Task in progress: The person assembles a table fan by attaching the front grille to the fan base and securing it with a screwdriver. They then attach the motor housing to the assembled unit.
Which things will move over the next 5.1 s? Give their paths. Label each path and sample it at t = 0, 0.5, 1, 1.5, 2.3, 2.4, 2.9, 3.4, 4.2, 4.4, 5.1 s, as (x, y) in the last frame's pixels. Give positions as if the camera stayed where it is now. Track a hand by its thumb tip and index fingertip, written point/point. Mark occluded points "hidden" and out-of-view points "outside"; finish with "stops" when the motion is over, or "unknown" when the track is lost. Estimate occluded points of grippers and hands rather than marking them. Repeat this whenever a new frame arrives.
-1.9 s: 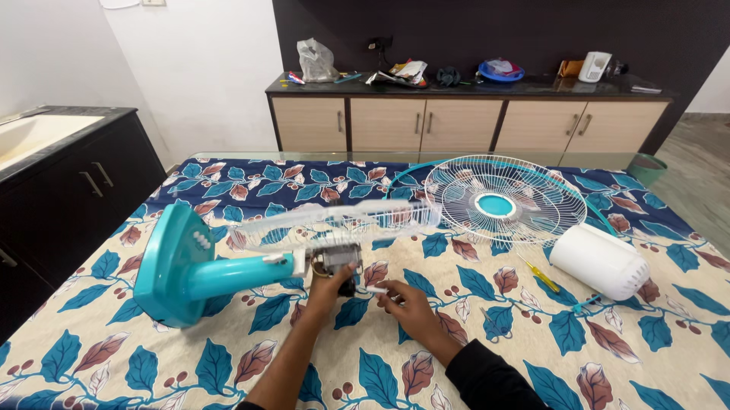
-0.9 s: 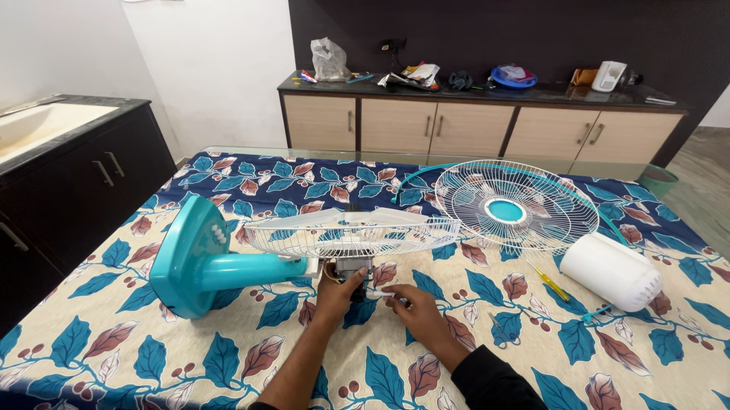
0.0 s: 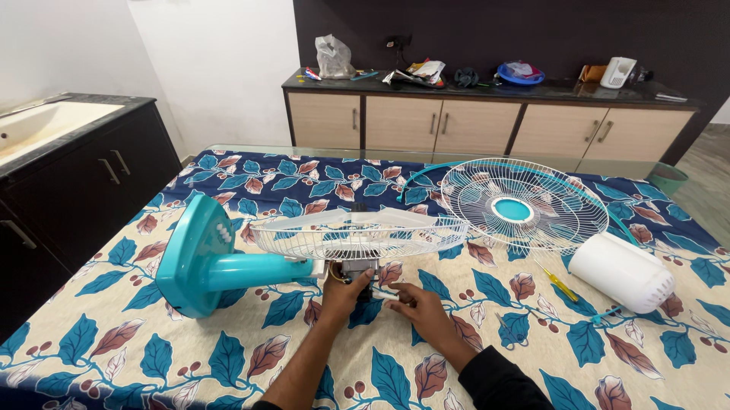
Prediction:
right hand: (389, 306)/(391, 291) (397, 299)/(389, 285) (395, 302)/(390, 286) (396, 301)/(389, 287) (395, 302)/(390, 291) (395, 304)/(390, 285) (395, 304)/(393, 280) (396, 296)/(394, 274) (399, 292)/(390, 274) (396, 279)/(389, 282) (397, 289)/(391, 273)

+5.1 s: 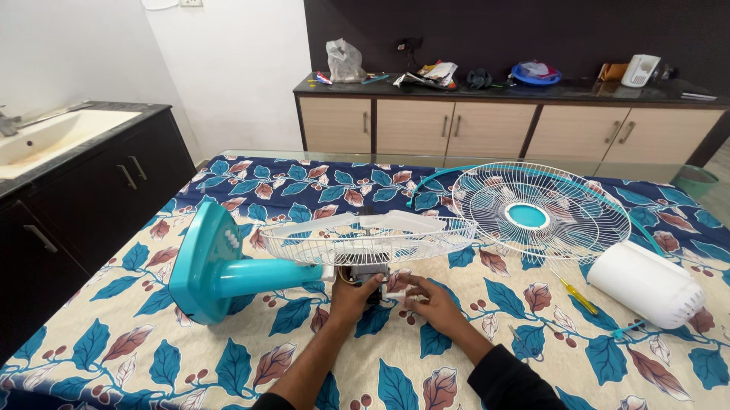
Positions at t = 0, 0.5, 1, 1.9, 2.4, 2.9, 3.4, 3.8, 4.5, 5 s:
white motor housing: (643, 285) (643, 285) (643, 285) (643, 285) (643, 285) (643, 285) (641, 282) (626, 261) (443, 311) (439, 319)
left hand: (380, 277)/(362, 262) (382, 279)/(363, 263) (382, 278)/(362, 261) (382, 280)/(362, 261) (384, 280)/(363, 262) (381, 277)/(359, 260) (388, 279)/(370, 269) (380, 294)/(361, 285) (365, 327)/(343, 304) (417, 369)/(409, 311)
right hand: (407, 298)/(401, 281) (405, 292)/(398, 286) (404, 300)/(399, 292) (404, 306)/(399, 290) (403, 300)/(400, 290) (497, 269)/(500, 264) (624, 309)/(665, 263) (606, 287)/(675, 252) (480, 302)/(477, 349) (459, 317)/(472, 291)

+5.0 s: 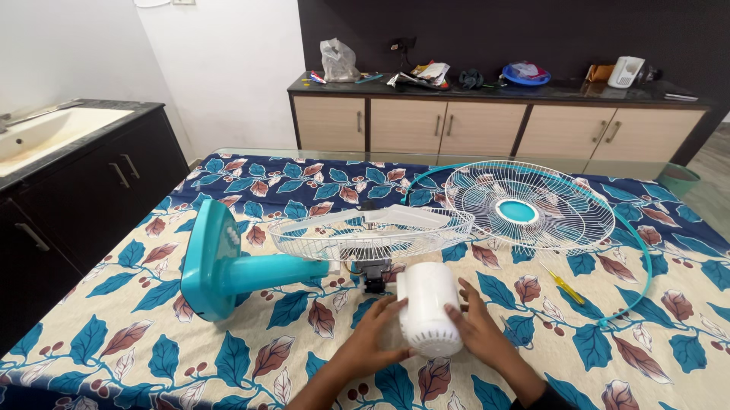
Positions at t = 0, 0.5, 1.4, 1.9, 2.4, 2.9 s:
teal table fan with white rear grille: (324, 266) (323, 268) (331, 241) (335, 242) (333, 250) (332, 253)
white motor housing: (430, 307) (430, 306) (409, 301) (404, 280) (398, 279) (396, 279)
left hand: (409, 355)/(402, 301) (350, 266)/(355, 263) (378, 234)/(374, 235) (370, 237)/(378, 240) (371, 251)/(377, 253) (372, 255)/(369, 253)
right hand: (450, 306)/(463, 282) (434, 329)/(435, 297) (415, 335)/(437, 283) (406, 317)/(426, 264) (403, 310)/(428, 257) (395, 308)/(409, 272)

